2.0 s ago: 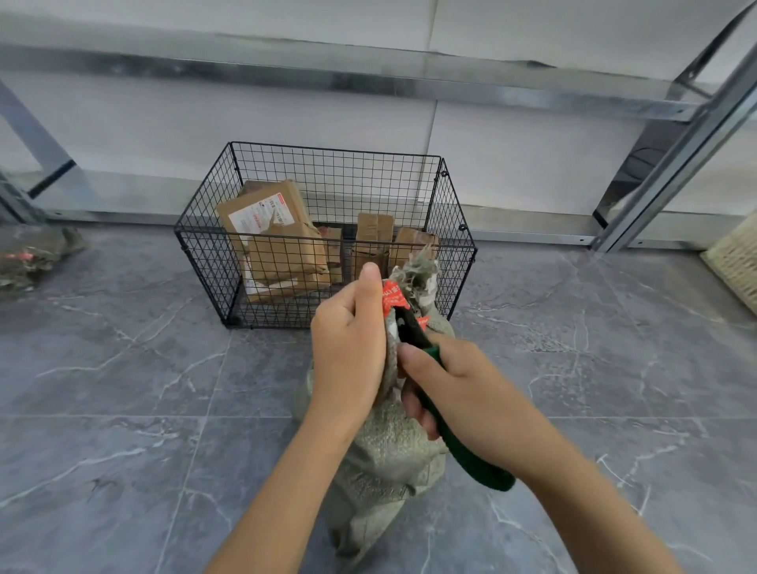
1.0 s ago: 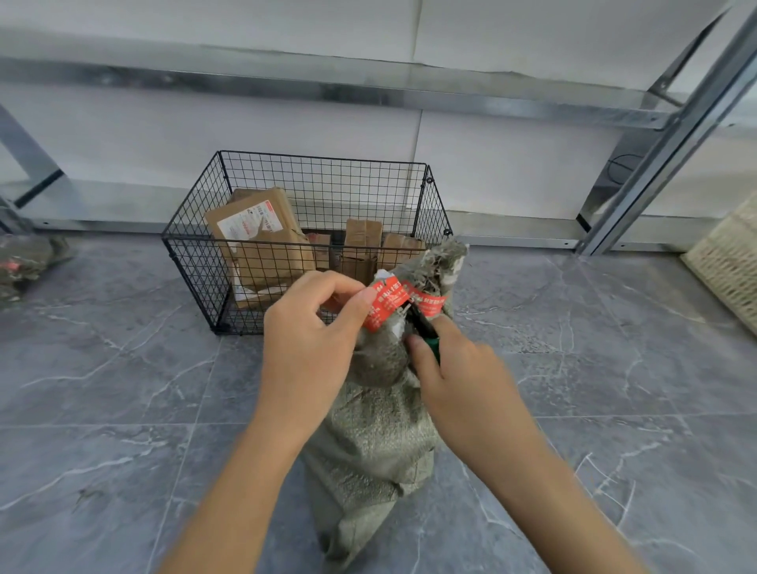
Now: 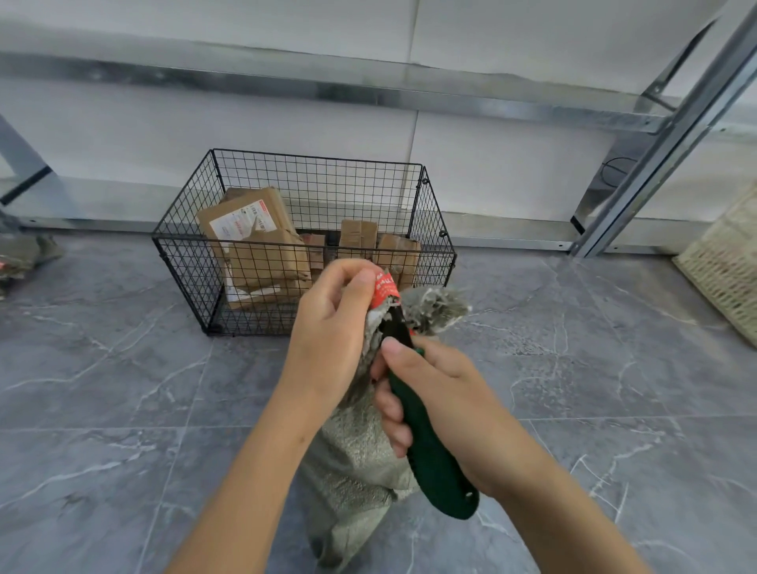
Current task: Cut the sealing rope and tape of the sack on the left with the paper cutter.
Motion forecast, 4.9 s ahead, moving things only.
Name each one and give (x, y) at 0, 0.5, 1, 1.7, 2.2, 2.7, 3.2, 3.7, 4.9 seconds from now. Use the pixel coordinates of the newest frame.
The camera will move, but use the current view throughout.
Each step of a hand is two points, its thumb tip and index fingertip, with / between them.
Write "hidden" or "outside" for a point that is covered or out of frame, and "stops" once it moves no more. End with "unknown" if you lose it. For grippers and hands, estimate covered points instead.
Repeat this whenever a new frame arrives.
gray-green woven sack: (355, 444) (364, 463) (352, 464) (356, 442) (352, 443) (345, 465) (343, 458) (338, 468) (353, 419)
green-handled paper cutter: (423, 428) (408, 423) (398, 418) (416, 418) (415, 423) (392, 425) (389, 418) (385, 411) (440, 405)
left hand: (366, 265)/(383, 291) (363, 267)/(361, 332) (357, 264)/(355, 328) (359, 271)/(366, 319) (352, 267)/(354, 325) (334, 266)/(334, 336) (329, 262)/(332, 329) (324, 259)/(333, 331) (334, 281)/(359, 288)
right hand: (378, 341)/(375, 378) (371, 341)/(373, 384) (364, 339)/(365, 382) (369, 343)/(368, 380) (367, 344)/(368, 383) (355, 341)/(351, 376) (359, 339)/(363, 382) (362, 339)/(366, 384) (397, 348)/(390, 391)

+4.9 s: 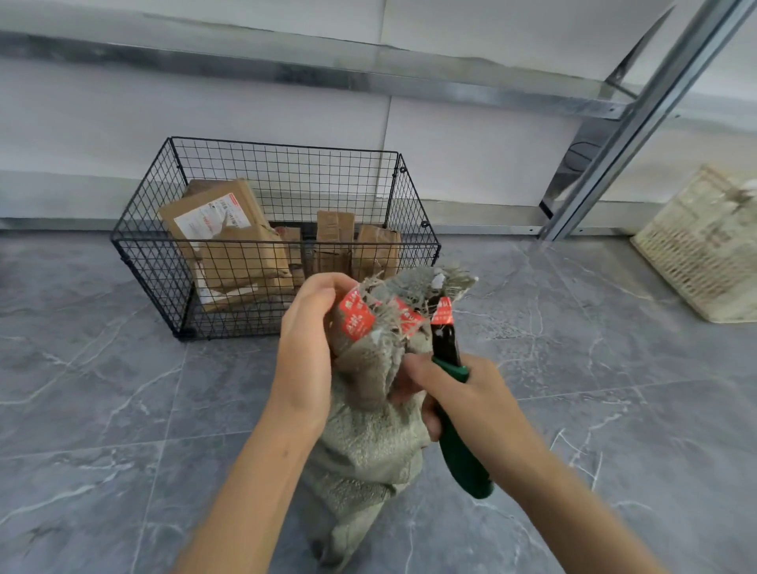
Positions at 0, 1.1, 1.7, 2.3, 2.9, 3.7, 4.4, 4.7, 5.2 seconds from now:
gray-green woven sack: (367, 432) (440, 445) (438, 446) (404, 419) (422, 430) (405, 427) (408, 431) (401, 431) (415, 428)
green-handled paper cutter: (453, 408) (528, 385) (499, 392) (487, 369) (503, 362) (525, 365) (499, 335) (485, 335) (499, 354)
left hand: (336, 287)/(366, 294) (440, 317)/(487, 340) (418, 301)/(454, 310) (337, 275)/(357, 266) (415, 312)/(438, 304) (378, 304)/(389, 313) (386, 315)/(360, 271) (354, 296)/(336, 285) (356, 279)/(363, 271)
right hand: (405, 353)/(399, 397) (511, 307)/(485, 342) (471, 355)/(458, 358) (474, 381)/(480, 393) (460, 310)/(476, 322) (469, 334)/(505, 347) (451, 332)/(487, 348) (462, 348)/(437, 312) (439, 340)/(456, 374)

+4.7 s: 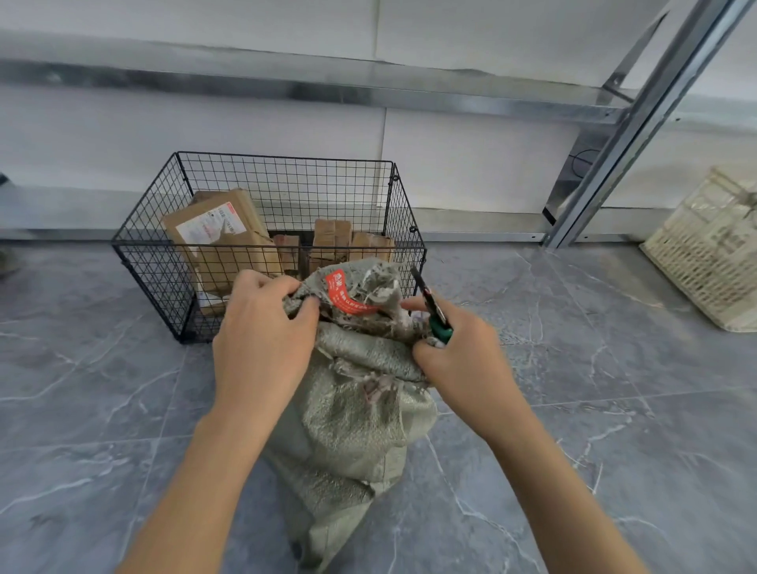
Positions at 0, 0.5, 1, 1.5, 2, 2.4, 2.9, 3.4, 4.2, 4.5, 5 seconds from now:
gray-green woven sack: (352, 420) (355, 413) (349, 417) (349, 412) (353, 417) (351, 408) (361, 397) (378, 390) (371, 395) (368, 392) (379, 383)
green-handled paper cutter: (439, 328) (435, 341) (401, 336) (443, 302) (457, 278) (440, 282) (454, 287) (463, 307) (439, 316) (435, 308) (449, 343)
left hand: (310, 290)/(297, 280) (308, 273)/(316, 265) (316, 272)/(330, 268) (347, 290)/(333, 283) (344, 284)/(343, 286) (324, 303)/(311, 276) (328, 290)/(319, 289) (346, 282)/(339, 289) (373, 278)/(368, 286) (376, 281)/(372, 286) (414, 221)/(403, 214)
right hand: (418, 342)/(392, 306) (374, 327)/(397, 361) (385, 329)/(369, 315) (384, 303)/(400, 290) (436, 287)/(413, 266) (430, 290)/(406, 254) (448, 295)/(431, 270) (437, 311)/(448, 307) (417, 311)/(416, 327) (411, 301)/(407, 319) (427, 299)/(420, 314)

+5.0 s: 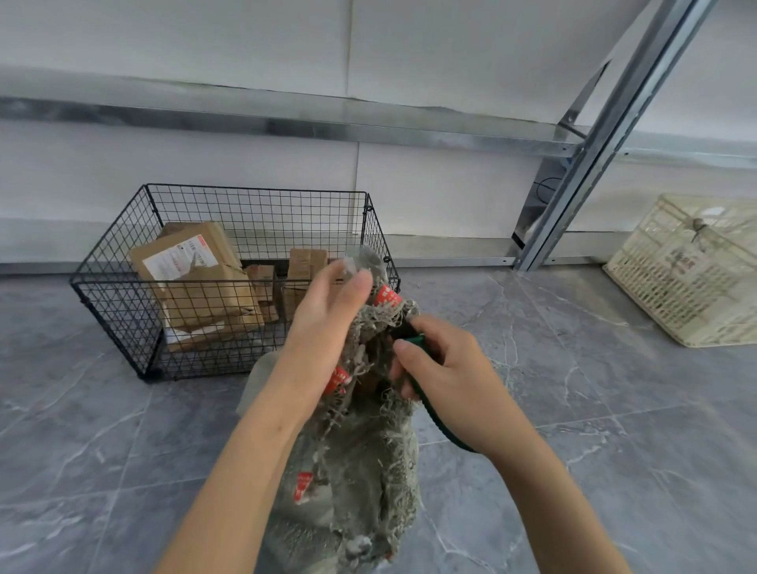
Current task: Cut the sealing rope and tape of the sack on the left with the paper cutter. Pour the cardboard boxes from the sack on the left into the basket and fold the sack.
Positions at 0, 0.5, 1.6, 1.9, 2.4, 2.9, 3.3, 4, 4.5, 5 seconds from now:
gray-green woven sack: (349, 432) (342, 449) (342, 472) (332, 461) (333, 459) (356, 501) (330, 454) (339, 448) (339, 448) (340, 455)
green-handled paper cutter: (420, 385) (442, 415) (378, 418) (385, 415) (417, 415) (474, 407) (505, 420) (481, 502) (478, 532) (484, 540)
left hand: (379, 268)/(371, 256) (394, 318)/(381, 337) (314, 312)/(328, 362) (303, 303)/(304, 354) (289, 300)/(289, 338) (413, 403)/(399, 382) (441, 458)/(439, 434) (433, 458)/(430, 441) (434, 462)/(428, 445) (430, 452)/(428, 419)
right hand: (397, 341)/(390, 355) (399, 360)/(389, 383) (357, 346)/(345, 376) (358, 361)/(342, 381) (390, 376)/(376, 387) (452, 375)/(445, 374) (479, 372)/(472, 370) (467, 489)/(479, 489) (475, 522)/(482, 518) (473, 482)/(478, 494)

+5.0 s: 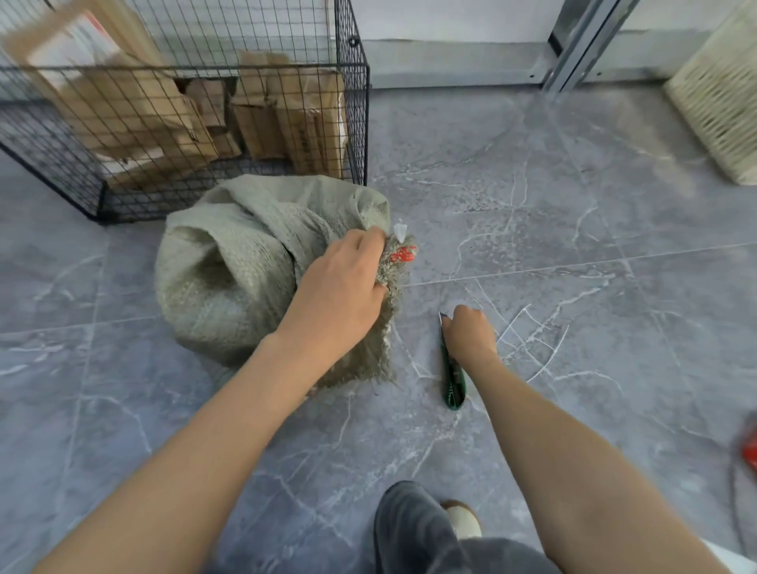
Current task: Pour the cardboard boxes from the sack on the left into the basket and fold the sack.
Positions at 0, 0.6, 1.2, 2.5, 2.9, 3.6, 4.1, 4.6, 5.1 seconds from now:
gray-green woven sack: (266, 272) (254, 316) (196, 309) (151, 304) (176, 313) (182, 308) (180, 317) (244, 309) (235, 302)
left hand: (382, 270)/(382, 234) (288, 166)/(257, 116) (216, 163)/(199, 99) (90, 83)/(143, 76) (151, 133)/(193, 107) (112, 275)/(123, 263) (195, 428)/(195, 412) (226, 429)/(230, 444) (218, 412)/(221, 407)
right hand: (450, 316)/(455, 326) (360, 156)/(351, 156) (156, 144)/(171, 81) (80, 151)/(133, 87) (172, 176)/(141, 42) (184, 153)/(164, 124) (178, 192)/(141, 139) (186, 211)/(155, 166) (205, 217)/(166, 179)

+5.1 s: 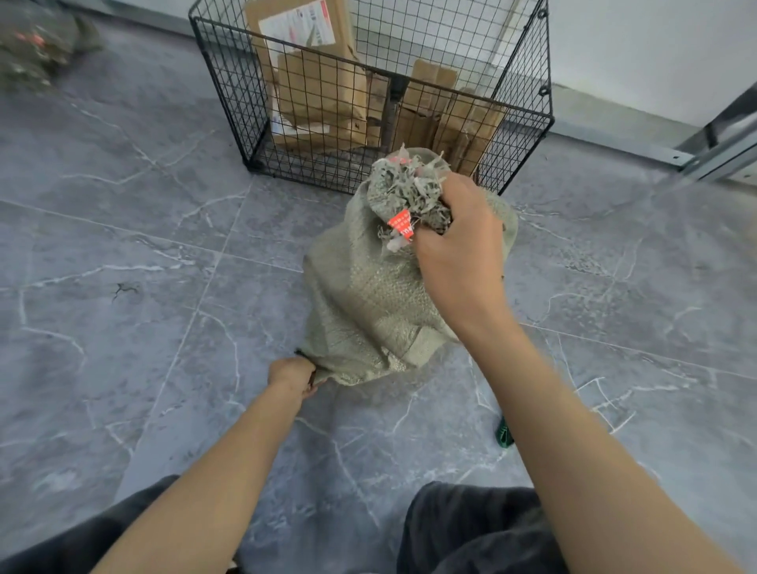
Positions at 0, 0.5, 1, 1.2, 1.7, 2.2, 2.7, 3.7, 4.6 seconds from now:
gray-green woven sack: (378, 290) (390, 244) hidden hidden hidden hidden hidden hidden hidden
left hand: (308, 369)/(311, 367) (255, 296)/(259, 304) unknown
right hand: (425, 228)/(409, 188) (558, 184)/(539, 168) unknown

